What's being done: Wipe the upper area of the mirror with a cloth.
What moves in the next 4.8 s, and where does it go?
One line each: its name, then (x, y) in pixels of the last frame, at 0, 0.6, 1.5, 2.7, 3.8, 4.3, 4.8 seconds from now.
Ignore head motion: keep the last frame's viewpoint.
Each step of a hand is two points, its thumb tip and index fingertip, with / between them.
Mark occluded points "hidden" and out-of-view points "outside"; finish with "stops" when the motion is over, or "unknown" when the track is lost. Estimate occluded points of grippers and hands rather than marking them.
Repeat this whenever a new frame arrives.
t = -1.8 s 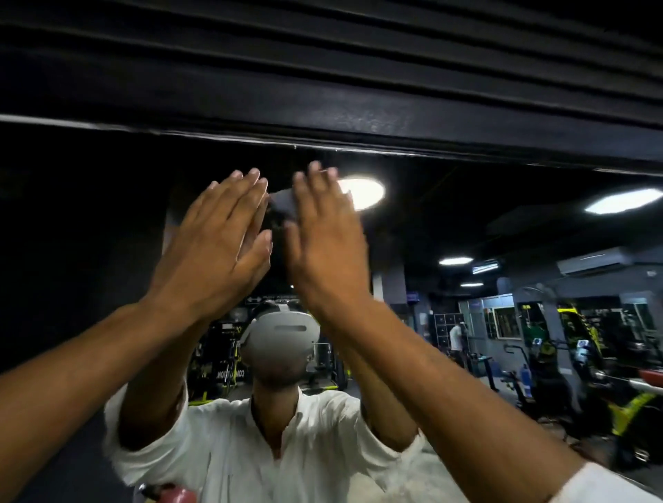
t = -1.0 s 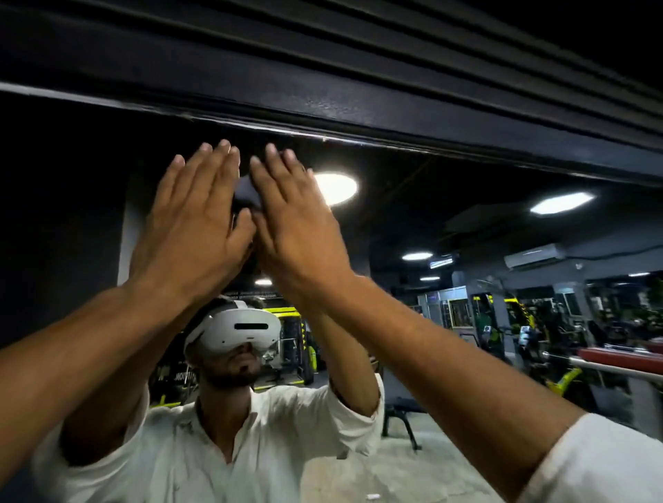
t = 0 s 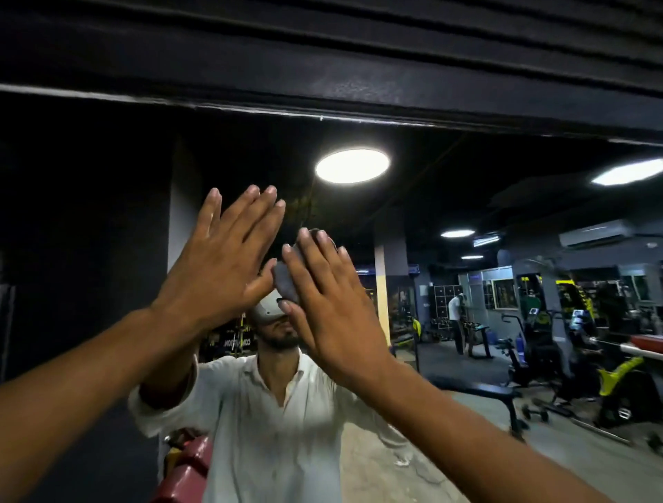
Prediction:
small grey cloth: (286, 278) (245, 252) (247, 114) (353, 193) (311, 214) (123, 227) (22, 266)
left hand: (274, 259)/(274, 200) (175, 213)/(172, 150) (94, 193)/(69, 121) (233, 248)/(234, 188) (192, 237)/(190, 173) (77, 225)/(73, 161) (10, 202)/(21, 143)
right hand: (286, 296)/(292, 244) (255, 264)/(257, 213) (239, 121)/(277, 96) (348, 206)/(374, 174) (309, 226)/(338, 188) (125, 239)/(148, 188) (26, 284)/(40, 225)

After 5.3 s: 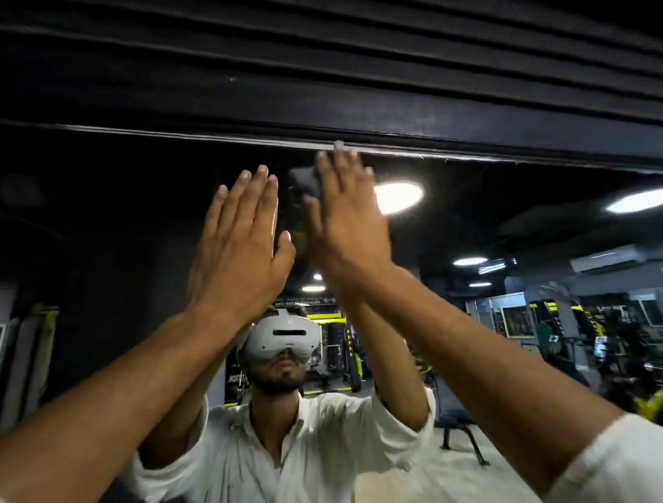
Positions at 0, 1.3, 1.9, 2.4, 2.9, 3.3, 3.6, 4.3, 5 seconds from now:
small grey cloth: (308, 180) (378, 231) (297, 186) (335, 268) (326, 319) (311, 238) (133, 343) (227, 173) (86, 238)
left hand: (286, 233)/(267, 177) (237, 253)/(227, 192) (210, 254)/(193, 192) (225, 351)/(238, 289) (232, 364)/(238, 293) (111, 295)/(109, 222) (83, 290)/(95, 219) (22, 246)/(23, 169) outside
right hand: (309, 191)/(327, 152) (377, 242)/(395, 204) (298, 196)/(316, 157) (341, 282)/(348, 238) (331, 335)/(345, 283) (313, 250)/(335, 211) (146, 356)/(151, 290) (212, 183)/(248, 152) (84, 251)/(110, 202)

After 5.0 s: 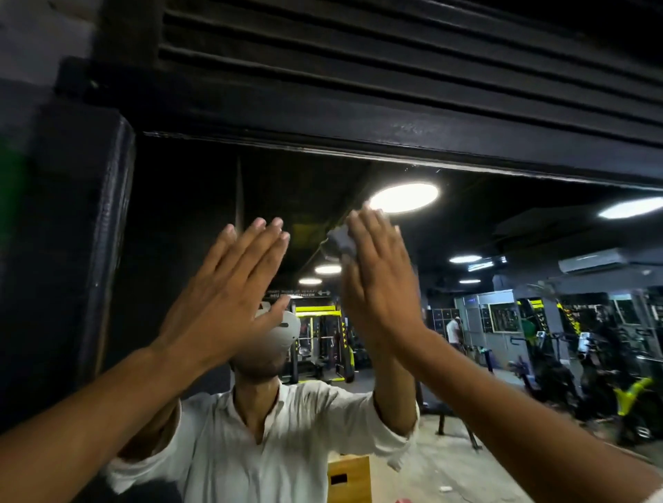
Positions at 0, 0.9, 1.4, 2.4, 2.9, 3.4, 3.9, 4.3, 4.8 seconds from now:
small grey cloth: (343, 241) (358, 243) (331, 318) (248, 161) (318, 168) (110, 164) (246, 238) (263, 216) (127, 260)
left hand: (285, 294)/(277, 231) (286, 310)/(289, 250) (288, 309)/(291, 250) (136, 233)/(112, 164) (100, 230)/(80, 164) (83, 226)/(82, 176) (118, 278)/(133, 211) (132, 273)/(133, 207) (96, 335)/(76, 257)
right hand: (350, 251)/(356, 214) (363, 257)/(378, 218) (334, 333)/(352, 286) (237, 166)/(279, 141) (315, 174)/(350, 158) (111, 178)/(135, 142) (250, 250)/(268, 212) (256, 225)/(286, 196) (134, 274)/(153, 228)

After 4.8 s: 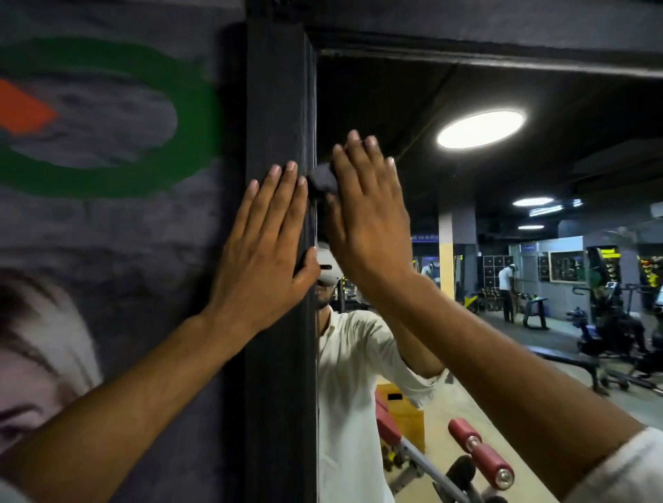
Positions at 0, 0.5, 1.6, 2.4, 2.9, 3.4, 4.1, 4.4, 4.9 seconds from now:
small grey cloth: (325, 178) (329, 253) (376, 241) (412, 223) (429, 322) (490, 256) (416, 325) (368, 372) (339, 457)
left hand: (310, 243)/(294, 173) (304, 337)/(292, 270) (320, 288)/(335, 231) (388, 203)/(387, 143) (423, 226)/(422, 167) (448, 258)/(458, 201) (374, 343)/(380, 286) (331, 324)/(346, 271) (314, 416)/(333, 360)
right hand: (334, 191)/(345, 147) (338, 262)/(343, 213) (387, 251)/(396, 205) (421, 230)/(417, 182) (439, 327)/(429, 275) (497, 267)/(495, 219) (424, 337)/(437, 288) (384, 372)/(375, 322) (362, 446)/(342, 399)

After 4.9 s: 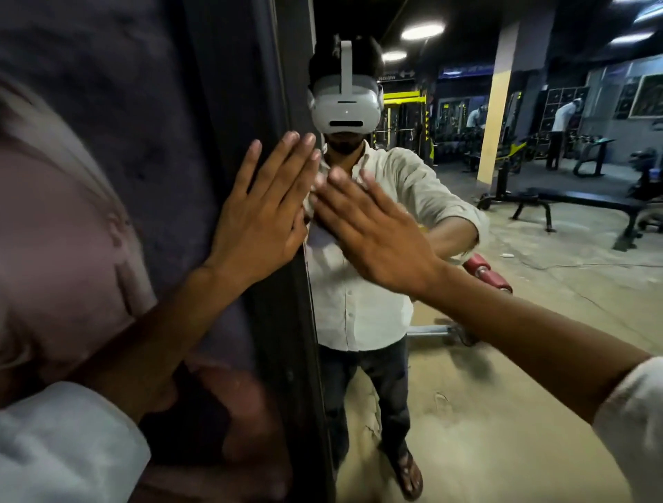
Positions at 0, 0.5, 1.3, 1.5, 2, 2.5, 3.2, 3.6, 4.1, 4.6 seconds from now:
small grey cloth: (321, 232) (430, 25) outside outside (460, 214) (424, 258) (424, 175) (504, 171) outside outside
left hand: (298, 201)/(309, 145) (346, 121)/(359, 44) outside (493, 18)/outside (442, 149)/(453, 84) (403, 160)/(408, 105) (392, 161)/(390, 95) (427, 199)/(447, 144) outside outside
right hand: (343, 226)/(322, 185) (436, 43)/outside outside outside (478, 210)/(465, 166) (437, 249)/(416, 211) (441, 180)/(442, 126) (512, 180)/(525, 124) outside outside

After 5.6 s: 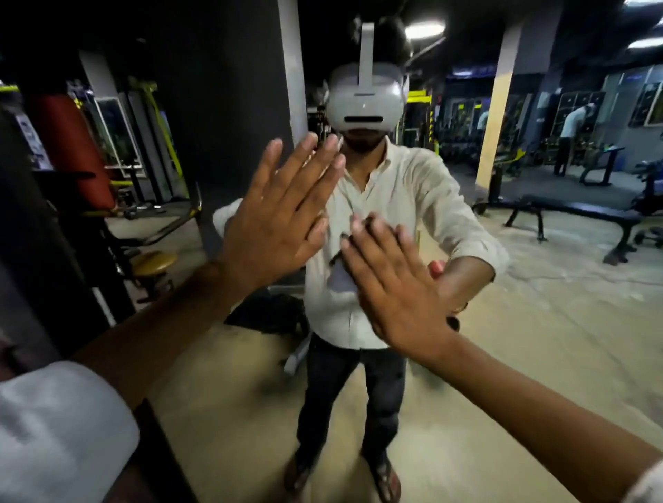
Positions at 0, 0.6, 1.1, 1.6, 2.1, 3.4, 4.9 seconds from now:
small grey cloth: (343, 276) (370, 167) outside outside (457, 127) outside (548, 339)
left hand: (321, 205)/(327, 150) (327, 113)/(337, 40) (367, 36)/outside (406, 24)/outside (420, 123)/(440, 49) outside (529, 229)/(570, 174)
right hand: (358, 279)/(356, 231) (385, 171)/(381, 98) outside outside (469, 140)/(497, 67) outside (560, 328)/(539, 300)

